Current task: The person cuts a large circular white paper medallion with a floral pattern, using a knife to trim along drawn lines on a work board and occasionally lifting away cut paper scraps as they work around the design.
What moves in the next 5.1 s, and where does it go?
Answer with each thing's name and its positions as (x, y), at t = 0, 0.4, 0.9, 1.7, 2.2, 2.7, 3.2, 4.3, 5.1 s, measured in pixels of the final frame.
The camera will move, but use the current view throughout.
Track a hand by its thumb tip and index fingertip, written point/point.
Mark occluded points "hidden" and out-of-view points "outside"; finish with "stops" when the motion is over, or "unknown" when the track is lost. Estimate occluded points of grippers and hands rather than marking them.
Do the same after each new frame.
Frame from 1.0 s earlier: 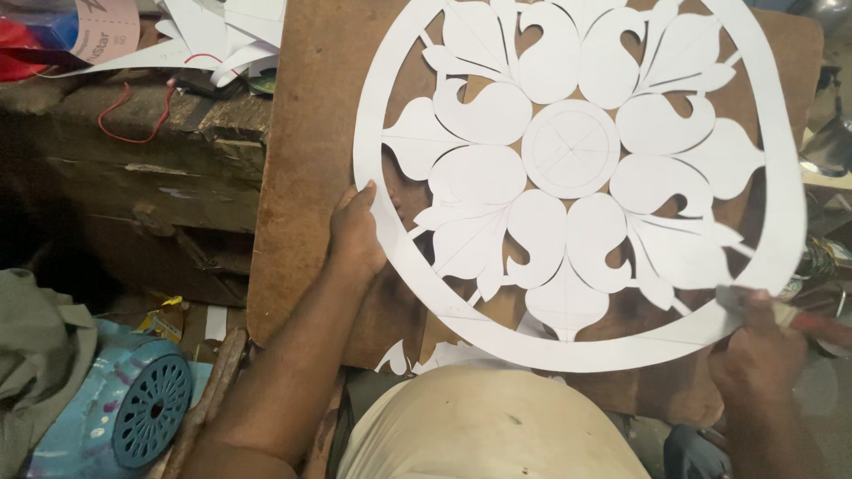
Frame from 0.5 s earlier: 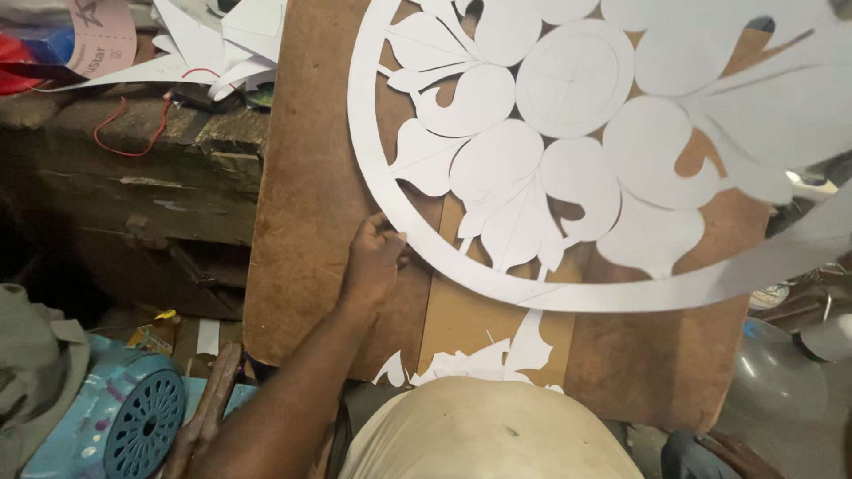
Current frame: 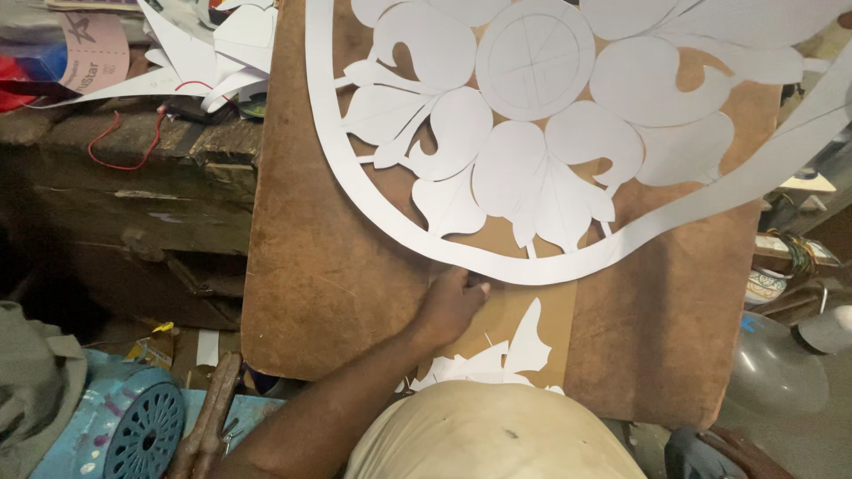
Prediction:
white floral paper medallion: (535, 59) (562, 110) (554, 128) (521, 120) (516, 117) (518, 118) (497, 116) (446, 151) (445, 151)
red-handled knife: hidden hidden hidden hidden (753, 216) (653, 309) (631, 301) (725, 229) (596, 169)
white paper scrap: (527, 341) (527, 362) (503, 370) (485, 354) (485, 354) (485, 354) (485, 354) hidden hidden
left hand: (487, 285)/(487, 279) (540, 358)/(563, 303) (493, 365)/(506, 349) (457, 295)/(473, 300) (456, 294)/(473, 296) (456, 294)/(469, 298) (483, 266)/(481, 249) (524, 235)/(518, 187) (513, 221)/(512, 178)
right hand: (664, 439)/(649, 384) (666, 430)/(656, 382) outside outside/(765, 1) (706, 194)/(694, 199) (624, 291)/(600, 290) (596, 291)/(582, 294) (667, 208)/(652, 217) (550, 178)/(550, 187)

